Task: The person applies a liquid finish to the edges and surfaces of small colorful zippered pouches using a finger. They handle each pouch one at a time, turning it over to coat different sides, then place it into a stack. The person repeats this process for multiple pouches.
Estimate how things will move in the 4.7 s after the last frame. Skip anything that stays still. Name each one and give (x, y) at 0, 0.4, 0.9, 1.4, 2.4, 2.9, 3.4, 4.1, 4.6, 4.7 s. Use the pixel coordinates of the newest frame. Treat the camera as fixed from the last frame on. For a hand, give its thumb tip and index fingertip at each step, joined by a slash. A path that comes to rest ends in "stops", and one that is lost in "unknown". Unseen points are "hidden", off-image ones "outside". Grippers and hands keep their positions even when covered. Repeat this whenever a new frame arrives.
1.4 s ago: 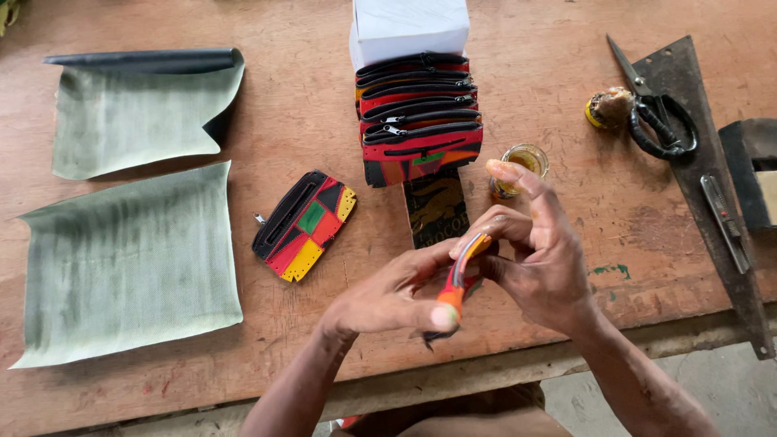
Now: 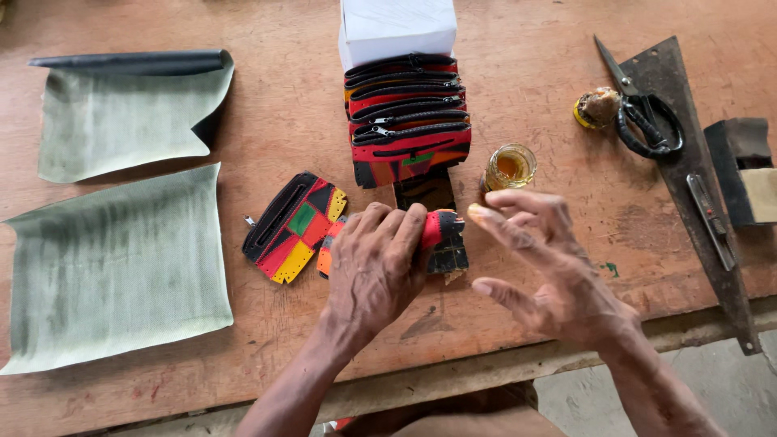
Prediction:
patchwork zip pouch with orange panel: (388, 243) (385, 243) (379, 241) (412, 276) (409, 318) (390, 239) (439, 253) (417, 240) (415, 254) (413, 247)
left hand: (429, 241)/(421, 205) (424, 239)/(417, 209) (415, 240)/(415, 217) (440, 315)/(443, 266) (421, 351)/(447, 329) (427, 277)/(444, 234) (462, 302)/(497, 285) (453, 253)/(426, 190) (441, 250)/(417, 186) (436, 241)/(412, 186)
right hand: (478, 291)/(478, 218) (472, 285)/(466, 224) (470, 288)/(466, 226) (480, 299)/(468, 257) (521, 281)/(503, 272) (527, 230)/(562, 166) (471, 228)/(480, 157) (519, 216)/(514, 157) (517, 205)/(513, 165) (531, 204)/(529, 164)

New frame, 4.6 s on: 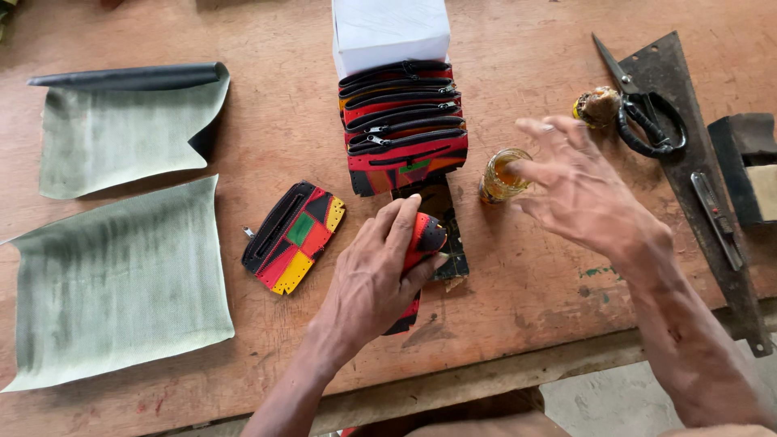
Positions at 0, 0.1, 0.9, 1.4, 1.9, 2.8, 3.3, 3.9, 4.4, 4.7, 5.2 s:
patchwork zip pouch with orange panel: (413, 265) (410, 258) (418, 247) (418, 244) (417, 243) (375, 348) (384, 336) (441, 283) (453, 283) (436, 257) (411, 241)
left hand: (439, 260)/(413, 196) (434, 251)/(408, 196) (440, 243)/(425, 202) (434, 240)/(421, 191) (437, 243)/(427, 187) (435, 353)/(471, 316) (442, 340)/(466, 284) (401, 241)/(432, 249) (494, 311)/(477, 267) (465, 272)/(442, 231) (451, 248)/(430, 213)
right hand: (516, 209)/(512, 169) (530, 208)/(528, 168) (468, 294)/(459, 224) (473, 280)/(470, 219) (474, 265)/(470, 231) (508, 293)/(479, 283) (518, 253)/(499, 234) (473, 274)/(497, 186) (492, 237)/(510, 167) (553, 201)/(531, 185) (482, 285)/(487, 220)

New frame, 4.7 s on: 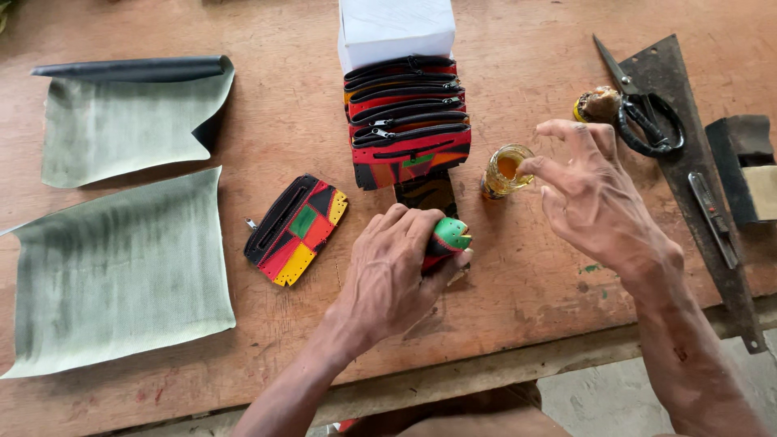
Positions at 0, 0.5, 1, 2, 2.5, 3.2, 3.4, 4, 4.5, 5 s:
patchwork zip pouch with orange panel: (437, 245) (413, 230) (386, 222) (414, 262) (410, 290) (418, 296) (416, 294) (389, 250) (421, 249) (439, 241)
left hand: (465, 260)/(444, 220) (452, 237)/(432, 202) (441, 225)/(419, 188) (440, 303)/(434, 262) (425, 335)/(424, 292) (439, 346)/(423, 299) (436, 344)/(429, 298) (415, 264)/(435, 231) (303, 199)/(390, 190) (404, 238)/(404, 206)
right hand: (552, 195)/(530, 179) (482, 274)/(488, 208) (489, 252)/(466, 215) (494, 284)/(467, 257) (492, 283)/(454, 281) (498, 267)/(458, 261) (492, 270)/(465, 272) (530, 254)/(545, 231) (468, 266)/(464, 227) (469, 243)/(493, 170)

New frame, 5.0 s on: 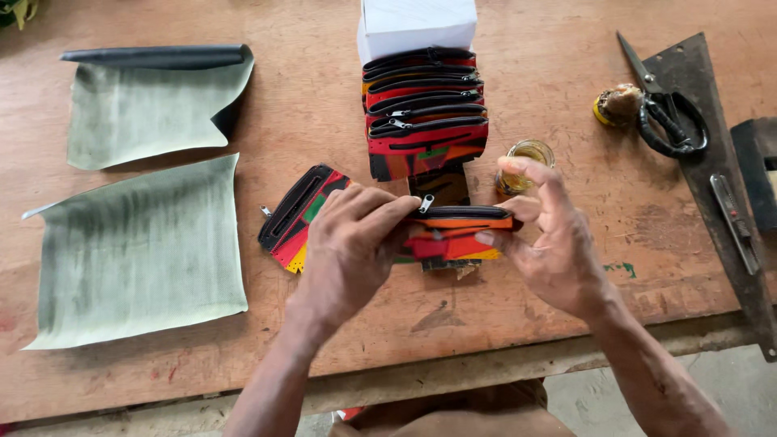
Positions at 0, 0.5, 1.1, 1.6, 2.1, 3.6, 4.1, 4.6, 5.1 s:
patchwork zip pouch with orange panel: (452, 233) (440, 169) (433, 161) stops
patchwork zip pouch with yellow corners: (301, 216) (301, 216) (323, 211) (342, 265) (408, 243) (444, 238) (407, 292) (391, 322) (391, 329)
left hand: (417, 229)/(418, 196) (416, 165)/(415, 148) (340, 210)/(318, 159) (348, 234)/(338, 215) (404, 219)/(399, 187) (456, 240)/(450, 206) (449, 289)/(461, 264) (446, 328)/(437, 310) (444, 334)/(433, 311)
right hand: (481, 237)/(509, 164) (555, 201)/(609, 140) (557, 222)/(561, 169) (533, 201)/(537, 162) (584, 188)/(653, 131) (495, 263)/(490, 222) (514, 274)/(501, 245) (511, 270)/(483, 261) (500, 280)/(470, 272)

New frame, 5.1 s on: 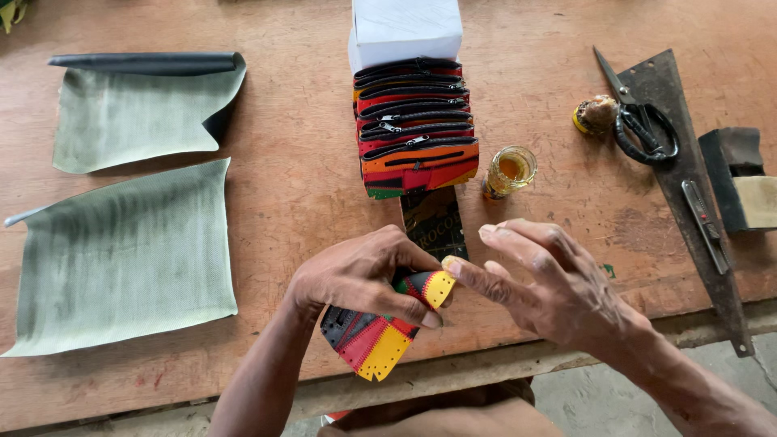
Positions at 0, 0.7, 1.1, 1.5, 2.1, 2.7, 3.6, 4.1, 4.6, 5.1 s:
patchwork zip pouch with yellow corners: (381, 322) (448, 286) (460, 316) (480, 297) (402, 244) (394, 237) (431, 260) (421, 299) (404, 272) (399, 238)
left hand: (433, 328)/(422, 308) (382, 206)/(441, 227) (472, 278)/(489, 281) (503, 315)/(492, 301) (457, 246)/(426, 237) (450, 237)/(426, 214) (450, 290)/(443, 265) (448, 327)/(424, 304) (417, 283)/(451, 278) (358, 172)/(376, 137)
right hand: (487, 277)/(458, 268) (479, 267)/(519, 173) (494, 265)/(526, 168) (493, 270)/(525, 174) (576, 161)/(548, 164) (474, 267)/(463, 207) (497, 267)/(477, 245) (513, 253)/(476, 261) (554, 249)/(524, 238) (469, 255)/(502, 178)

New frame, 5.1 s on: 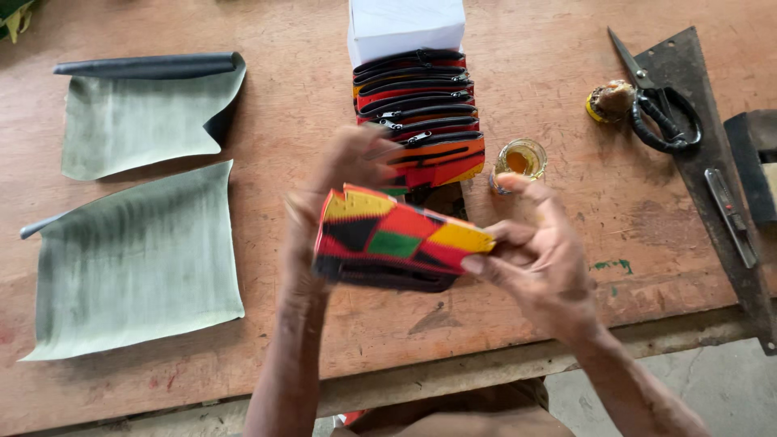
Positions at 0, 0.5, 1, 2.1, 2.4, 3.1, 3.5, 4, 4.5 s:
patchwork zip pouch with yellow corners: (395, 243) (451, 245) (420, 229) (396, 228) (393, 230) (393, 243) (422, 301) (422, 316) (417, 267)
left hand: (347, 177)/(367, 136) (473, 262)/(462, 195) (450, 238)/(431, 193) (450, 226)/(435, 200) (448, 227)/(431, 209) (452, 248)/(435, 237) (449, 325)/(452, 291) (447, 337)/(450, 311) (446, 285)/(444, 246)
right hand: (468, 258)/(501, 175) (475, 243)/(502, 153) (516, 207)/(519, 161) (481, 252)/(483, 193) (475, 266)/(470, 211) (482, 271)/(480, 227) (502, 275)/(475, 269) (496, 300)/(463, 289) (526, 281)/(527, 273)

